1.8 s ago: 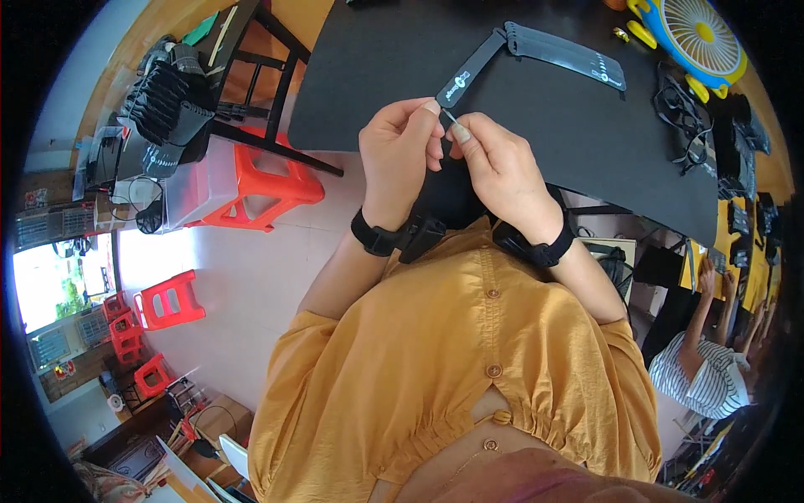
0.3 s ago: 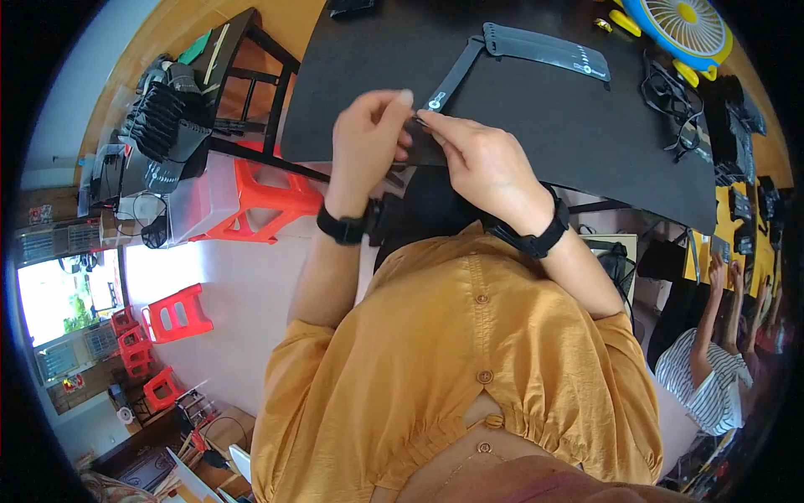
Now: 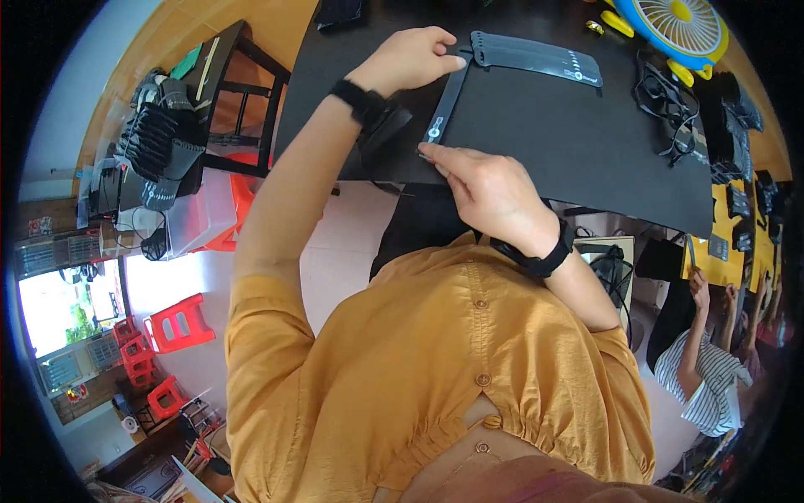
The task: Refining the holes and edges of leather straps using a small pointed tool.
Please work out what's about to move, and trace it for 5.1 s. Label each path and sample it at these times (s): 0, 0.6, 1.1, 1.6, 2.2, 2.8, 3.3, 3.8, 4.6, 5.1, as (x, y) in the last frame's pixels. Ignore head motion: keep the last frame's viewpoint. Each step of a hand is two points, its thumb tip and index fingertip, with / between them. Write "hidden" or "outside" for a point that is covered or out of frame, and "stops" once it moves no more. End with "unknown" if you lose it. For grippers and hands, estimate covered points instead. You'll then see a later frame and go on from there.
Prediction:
dark gray strap with white logo: (448, 101) (442, 101) (443, 88) (430, 103) (424, 90) (412, 102) (408, 104) (408, 107) (408, 122) (403, 121)
small yellow-handled screwdriver: (421, 141) (431, 144) (439, 147) (448, 148) (478, 173) (454, 163) (453, 163) (453, 162) (451, 167) (445, 168)
left hand: (460, 58)/(453, 36) (469, 61)/(467, 55) (402, 56)/(401, 63) (415, 127)/(426, 153) (426, 141)/(450, 145) (411, 132)/(442, 133) (412, 134)/(442, 135) (418, 134)/(439, 146) (428, 154)/(427, 162) (419, 149)/(421, 157)
right hand: (455, 172)/(430, 149) (454, 186)/(425, 155) (451, 156)/(433, 137) (454, 156)/(435, 142) (456, 152)/(445, 165) (465, 169)/(458, 168) (464, 171)/(456, 166) (470, 177)/(443, 136) (467, 175)/(441, 152) (456, 177)/(435, 153)

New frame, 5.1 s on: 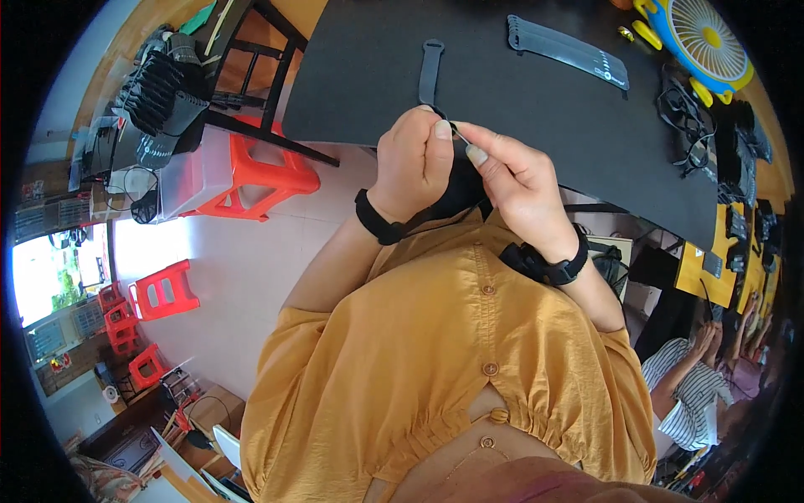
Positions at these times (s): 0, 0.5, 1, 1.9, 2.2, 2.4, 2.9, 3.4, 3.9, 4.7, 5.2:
dark gray strap with white logo: (428, 91) (433, 88) (429, 82) (456, 84) (460, 97) (476, 133) (466, 112) (493, 145) (400, 80) (400, 127) (400, 127)
dark gray strap with white logo: hidden hidden (449, 110) (437, 118) (468, 112) (517, 86) (498, 114) (547, 110) (685, 258) (572, 113) (572, 71)
small yellow-handled screwdriver: (467, 143) (491, 133) (490, 115) (487, 129) (505, 129) (554, 99) (528, 134) (594, 125) (685, 166) (644, 154) (657, 118)
left hand: (443, 121)/(443, 130) (438, 121)/(439, 128) (431, 120)/(434, 133) (428, 131)/(438, 147) (444, 147)/(453, 161) (445, 166)/(450, 179) (461, 115)/(471, 116) (473, 163)/(465, 168) (396, 85)/(398, 98) (523, 119)/(510, 124) (513, 58)/(501, 63)
right hand: (478, 154)/(459, 127) (454, 133)/(449, 118) (460, 107)/(458, 108) (447, 125)/(453, 113) (466, 112)/(477, 126) (534, 61)/(520, 74) (506, 98)/(504, 114) (608, 82)/(597, 88) (710, 145)/(699, 134) (625, 129)/(615, 129) (634, 103)/(633, 113)

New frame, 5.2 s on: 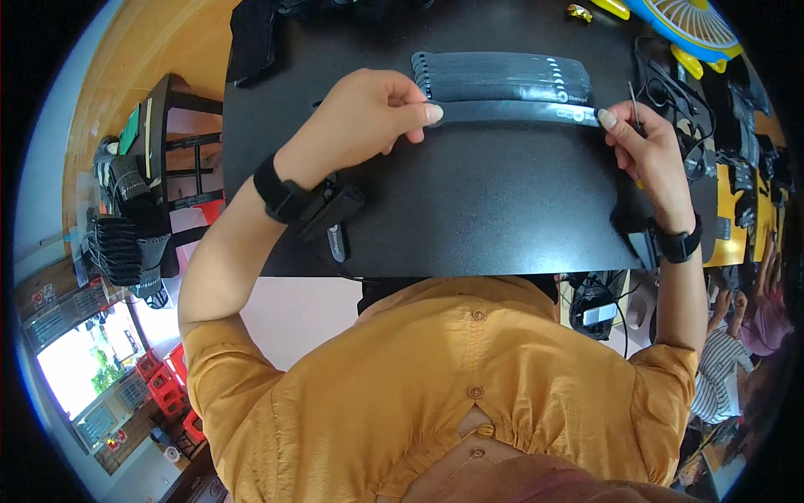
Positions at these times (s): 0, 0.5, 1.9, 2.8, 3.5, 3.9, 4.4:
dark gray strap with white logo: (335, 239) (335, 239) (335, 239) (384, 155) (379, 173) (344, 183) (341, 188)
dark gray strap with white logo: (513, 111) (508, 104) (504, 96) stops
small yellow-handled screwdriver: (637, 130) (630, 120) (631, 145) (445, 215) (438, 212) (414, 236) (413, 242)
left hand: (434, 113)/(425, 117) (433, 103)/(418, 114) (338, 166)/(322, 164) (408, 243)/(389, 238) (393, 242)/(410, 233) (354, 207)/(392, 187) (345, 211)/(389, 197)
right hand: (605, 115)/(605, 125) (595, 111)/(600, 118) (602, 134)/(600, 136) (403, 214)/(404, 217) (403, 205)/(399, 196) (419, 244)/(416, 235) (424, 255)/(419, 243)

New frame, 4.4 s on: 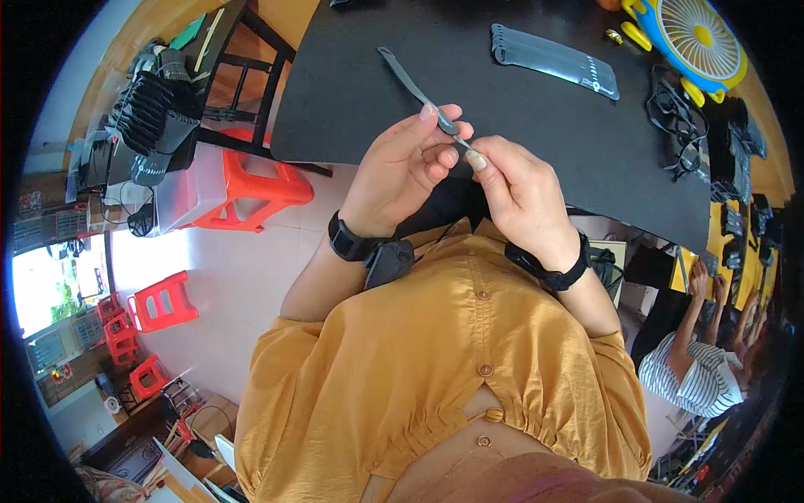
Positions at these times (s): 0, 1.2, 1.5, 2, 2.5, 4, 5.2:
dark gray strap with white logo: (417, 92) (410, 94) (403, 97) (390, 107) (389, 106) (373, 113) (412, 82)
small yellow-handled screwdriver: (470, 150) (463, 154) (461, 154) (477, 184) (478, 188) (484, 196) (527, 155)
left hand: (419, 106)/(456, 111) (420, 115)/(448, 117) (432, 121)/(446, 123) (435, 129)/(449, 144) (436, 130)/(447, 149) (446, 136)/(455, 154) (459, 97)/(463, 121)
right hand: (478, 162)/(474, 153) (467, 162)/(463, 161) (465, 160)/(455, 166) (470, 157)/(459, 180) (465, 159)/(460, 184) (474, 164)/(467, 188) (503, 148)/(501, 142)

